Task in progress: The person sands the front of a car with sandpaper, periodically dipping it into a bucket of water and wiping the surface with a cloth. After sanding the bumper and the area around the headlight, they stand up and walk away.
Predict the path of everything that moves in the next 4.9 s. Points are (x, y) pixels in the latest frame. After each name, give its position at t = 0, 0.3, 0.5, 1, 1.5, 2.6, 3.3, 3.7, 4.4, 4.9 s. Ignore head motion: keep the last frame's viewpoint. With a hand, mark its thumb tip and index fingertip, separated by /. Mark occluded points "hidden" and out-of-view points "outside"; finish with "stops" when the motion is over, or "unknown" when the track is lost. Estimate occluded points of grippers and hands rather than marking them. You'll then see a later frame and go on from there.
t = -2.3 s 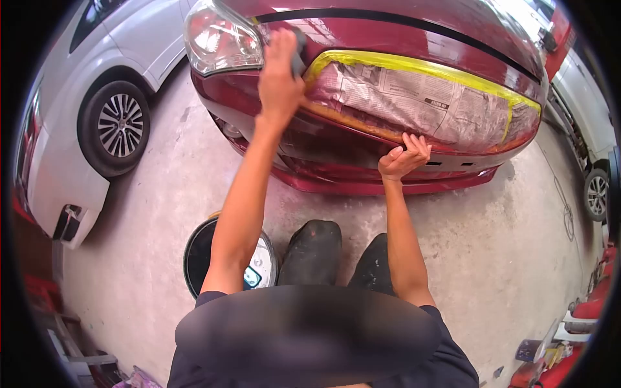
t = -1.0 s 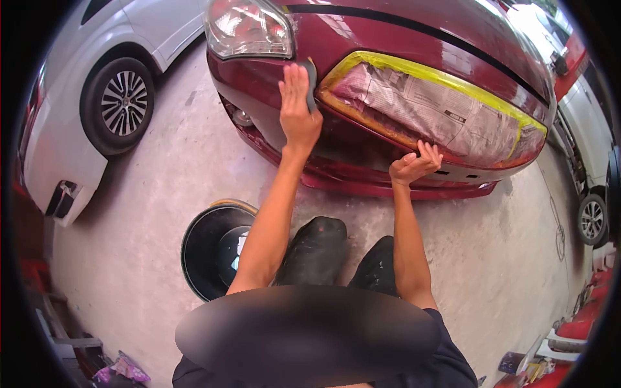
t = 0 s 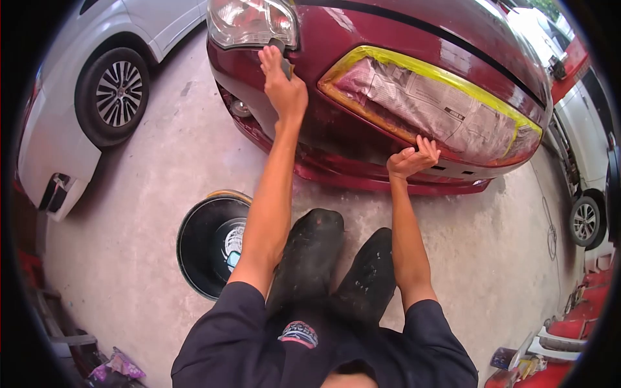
gray sandpaper sheet: (282, 58) (335, 53) (333, 72) (365, 46) (385, 51) (376, 52) (352, 46) (354, 45) (363, 51) (324, 18)
left hand: (290, 72)/(276, 49) (322, 70)/(332, 33) (325, 85)/(338, 49) (357, 54)/(374, 29) (368, 57)/(394, 35) (364, 56)/(394, 37) (344, 52)/(370, 32) (359, 55)/(375, 30) (355, 63)/(365, 35) (313, 32)/(320, 2)

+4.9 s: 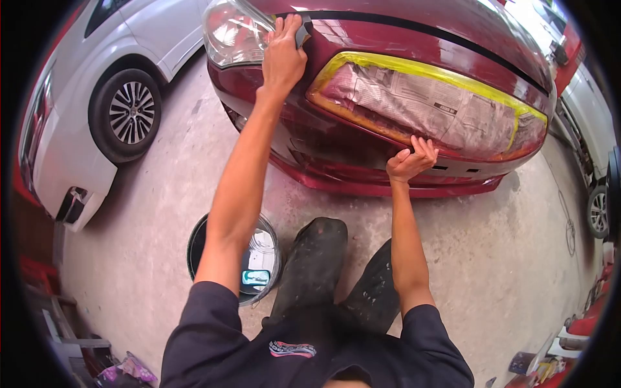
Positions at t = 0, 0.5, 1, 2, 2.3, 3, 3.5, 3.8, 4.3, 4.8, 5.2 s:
gray sandpaper sheet: (303, 31) (308, 53) (294, 28) (325, 50) (343, 45) (397, 49) (325, 50) (407, 62) (338, 57) (397, 51) (405, 54)
left hand: (294, 46)/(296, 17) (304, 65)/(303, 38) (296, 37)/(290, 16) (314, 63)/(326, 33) (336, 53)/(346, 31) (376, 51)/(404, 35) (319, 54)/(339, 37) (387, 68)/(420, 51) (327, 64)/(348, 45) (378, 60)/(402, 39) (386, 59)/(415, 41)

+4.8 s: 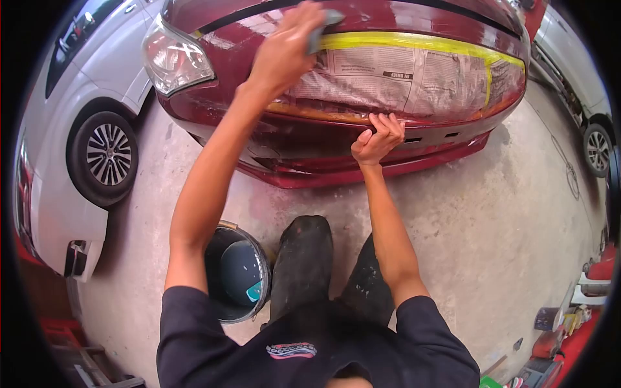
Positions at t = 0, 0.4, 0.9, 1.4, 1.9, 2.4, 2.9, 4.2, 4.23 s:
gray sandpaper sheet: (321, 28) (331, 28) (295, 38) (240, 75) (246, 48) (243, 101) (227, 96) (244, 91) (242, 82)
left hand: (305, 44)/(323, 13) (312, 40)/(338, 10) (284, 47)/(301, 18) (243, 74)/(242, 51) (247, 57)/(243, 28) (241, 105)/(233, 84) (227, 101)/(217, 83) (241, 89)/(231, 65) (237, 80)/(227, 56)

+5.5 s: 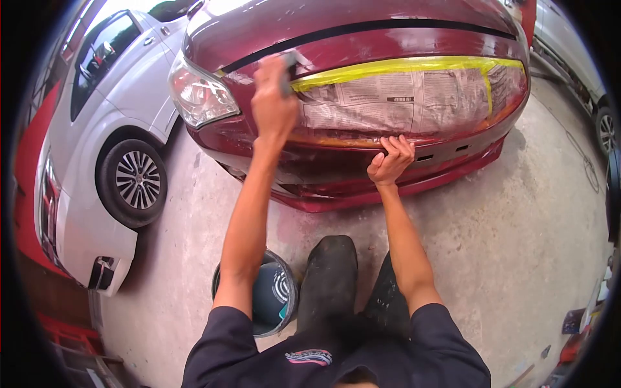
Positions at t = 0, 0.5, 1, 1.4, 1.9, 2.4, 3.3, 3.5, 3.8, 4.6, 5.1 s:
gray sandpaper sheet: (287, 72) (357, 59) (336, 56) (299, 67) (297, 61) (309, 62) (285, 69) (325, 64) (335, 58) (319, 64) (265, 79)
left hand: (288, 82)/(285, 59) (344, 72)/(355, 45) (327, 66)/(330, 43) (294, 78)/(293, 50) (293, 79)/(286, 54) (298, 80)/(301, 53) (285, 83)/(281, 55) (310, 76)/(320, 49) (314, 71)/(326, 43) (311, 77)/(318, 46) (276, 84)/(280, 55)

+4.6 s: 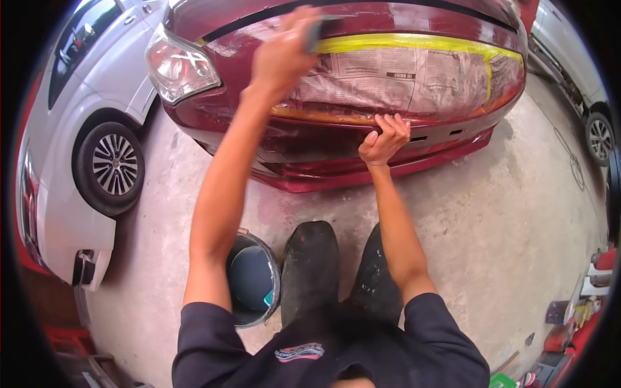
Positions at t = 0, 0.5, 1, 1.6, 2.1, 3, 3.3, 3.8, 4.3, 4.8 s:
gray sandpaper sheet: (315, 31) (252, 45) (279, 38) (280, 41) (321, 43) (432, 37) (409, 30) (434, 31) (328, 24) (272, 36)
left hand: (304, 45)/(316, 12) (265, 52)/(272, 20) (275, 49)/(283, 20) (272, 58)/(288, 26) (299, 55)/(332, 27) (415, 37)/(434, 22) (388, 33)/(418, 17) (416, 29)/(433, 14) (320, 43)/(333, 14) (275, 50)/(268, 24)

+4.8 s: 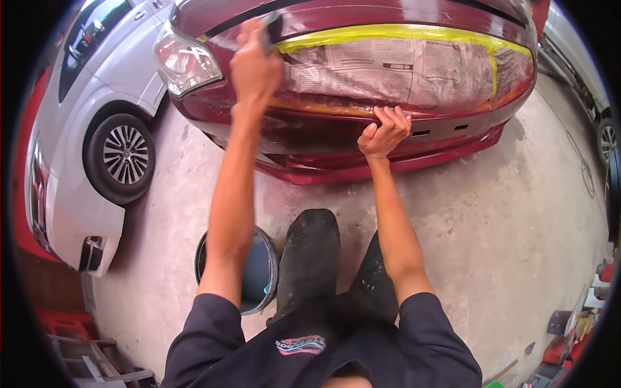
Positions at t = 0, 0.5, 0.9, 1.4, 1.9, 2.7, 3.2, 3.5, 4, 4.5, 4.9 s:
gray sandpaper sheet: (268, 30) (251, 54) (246, 79) (234, 51) (234, 93) (250, 87) (261, 56) (260, 58) (249, 100) (309, 42) (368, 37)
left hand: (272, 44)/(263, 20) (248, 61)/(244, 42) (242, 79)/(234, 62) (232, 59)/(227, 39) (237, 99)/(223, 87) (246, 90)/(239, 70) (258, 78)/(258, 44) (254, 78)/(255, 45) (241, 109)/(243, 79) (284, 55)/(315, 22) (352, 35)/(381, 13)

